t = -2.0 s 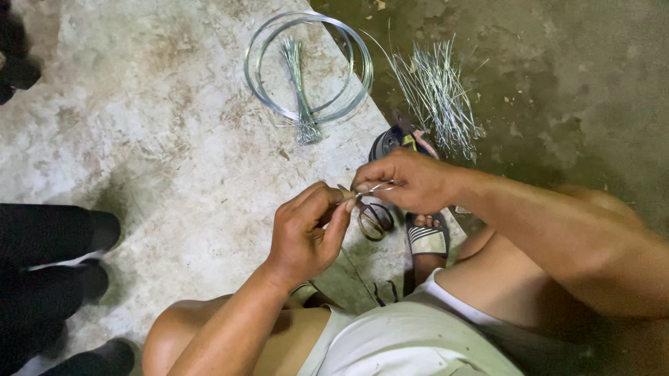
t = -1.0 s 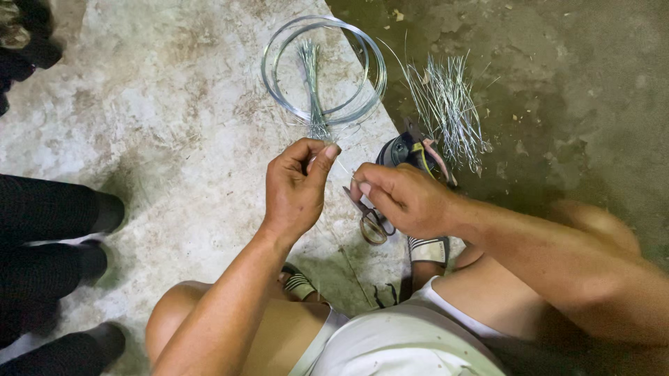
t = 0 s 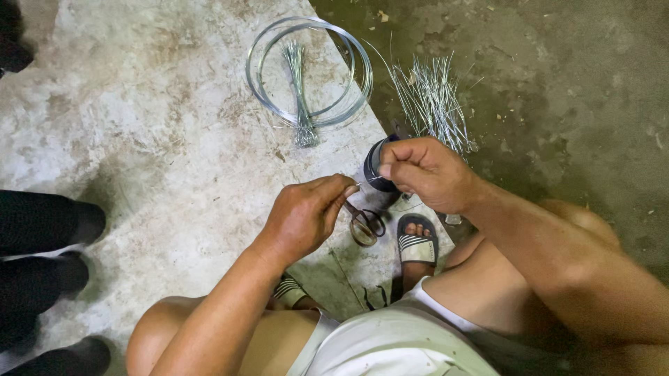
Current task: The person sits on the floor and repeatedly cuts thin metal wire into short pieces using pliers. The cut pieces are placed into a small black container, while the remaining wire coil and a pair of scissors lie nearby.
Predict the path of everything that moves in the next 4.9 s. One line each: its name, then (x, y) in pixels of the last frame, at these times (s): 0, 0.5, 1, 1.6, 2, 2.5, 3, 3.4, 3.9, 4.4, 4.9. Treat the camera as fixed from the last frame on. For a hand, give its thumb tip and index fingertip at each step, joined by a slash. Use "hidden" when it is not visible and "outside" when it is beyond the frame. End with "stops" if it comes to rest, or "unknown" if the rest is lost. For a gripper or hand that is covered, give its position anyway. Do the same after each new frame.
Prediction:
metal scissors: (360, 218) (360, 218) (360, 218) (360, 218) (364, 218) (367, 214) (367, 210) (342, 189) (319, 175) (314, 171) (313, 171)
thin metal wire strand: (368, 181) (420, 146) (390, 132) (302, 164) (312, 157) (315, 149) (305, 151) (281, 151) (297, 153) (302, 165) (301, 169)
left hand: (352, 194)/(349, 192) (331, 195)/(335, 187) (329, 182)/(319, 164) (334, 187)/(345, 184) (327, 181)/(338, 170) (313, 175)/(321, 171) (304, 176)/(311, 173) (282, 169)/(290, 169) (295, 168)/(303, 170) (300, 171)/(305, 169) (305, 175)/(311, 175)
right hand: (386, 172)/(397, 184) (513, 93)/(515, 115) (431, 118)/(437, 125) (365, 236)/(368, 225) (380, 237)/(379, 228) (377, 224)/(381, 214) (377, 227)/(383, 211) (341, 203)/(350, 197) (322, 188)/(324, 163) (325, 185)/(326, 165) (328, 184)/(330, 164)

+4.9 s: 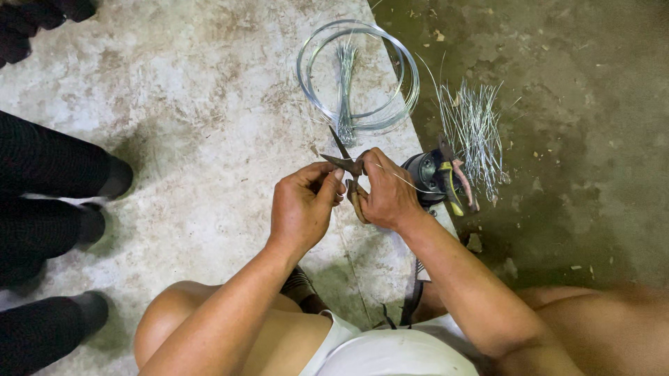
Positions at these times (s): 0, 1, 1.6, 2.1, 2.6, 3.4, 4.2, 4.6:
metal scissors: (351, 171) (347, 225) (367, 249) stops
pliers with yellow and pink handles: (452, 172) (452, 172) (452, 172) (443, 166) (405, 172) (383, 212) stops
thin metal wire strand: (337, 167) (297, 150) (231, 92) (345, 107) (379, 98) (383, 127) (388, 128) (390, 120)
left hand: (340, 174)/(344, 175) (298, 161)/(300, 161) (240, 123)/(243, 123) (318, 160)/(321, 157) (324, 171)/(326, 160) (335, 188)/(336, 179) (345, 186)/(342, 169) (345, 185)/(341, 176)
right hand: (357, 187)/(363, 168) (347, 236)/(359, 232) (352, 233)/(361, 237) (440, 196)/(465, 176) (407, 196)/(399, 181) (395, 235)/(389, 221) (394, 230)/(384, 210) (389, 234)/(383, 221)

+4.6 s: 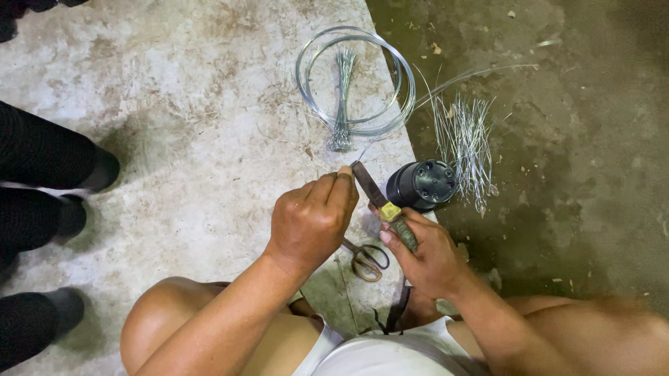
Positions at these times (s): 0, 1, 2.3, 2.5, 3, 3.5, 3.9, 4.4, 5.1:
pliers with yellow and pink handles: (388, 210) (388, 210) (434, 177) (433, 176) (440, 177) stops
thin metal wire strand: (395, 123) (397, 105) (392, 130) (394, 132) (397, 175) (340, 167) (318, 156) (480, 129) hidden
left hand: (347, 184)/(345, 174) (352, 181)/(347, 181) (356, 189)/(357, 194) (357, 192)/(358, 195) (371, 208)/(367, 210) (359, 188)/(364, 182) (331, 164)/(338, 166) (333, 150)/(324, 133) (308, 142)/(296, 116)
right hand: (386, 236)/(380, 223) (386, 231)/(377, 218) (428, 196)/(446, 191) (425, 196)/(447, 187) (376, 193)/(368, 195) (364, 215)/(360, 211) (366, 219)/(363, 216) (486, 161)/(480, 160) (459, 144)/(462, 134)

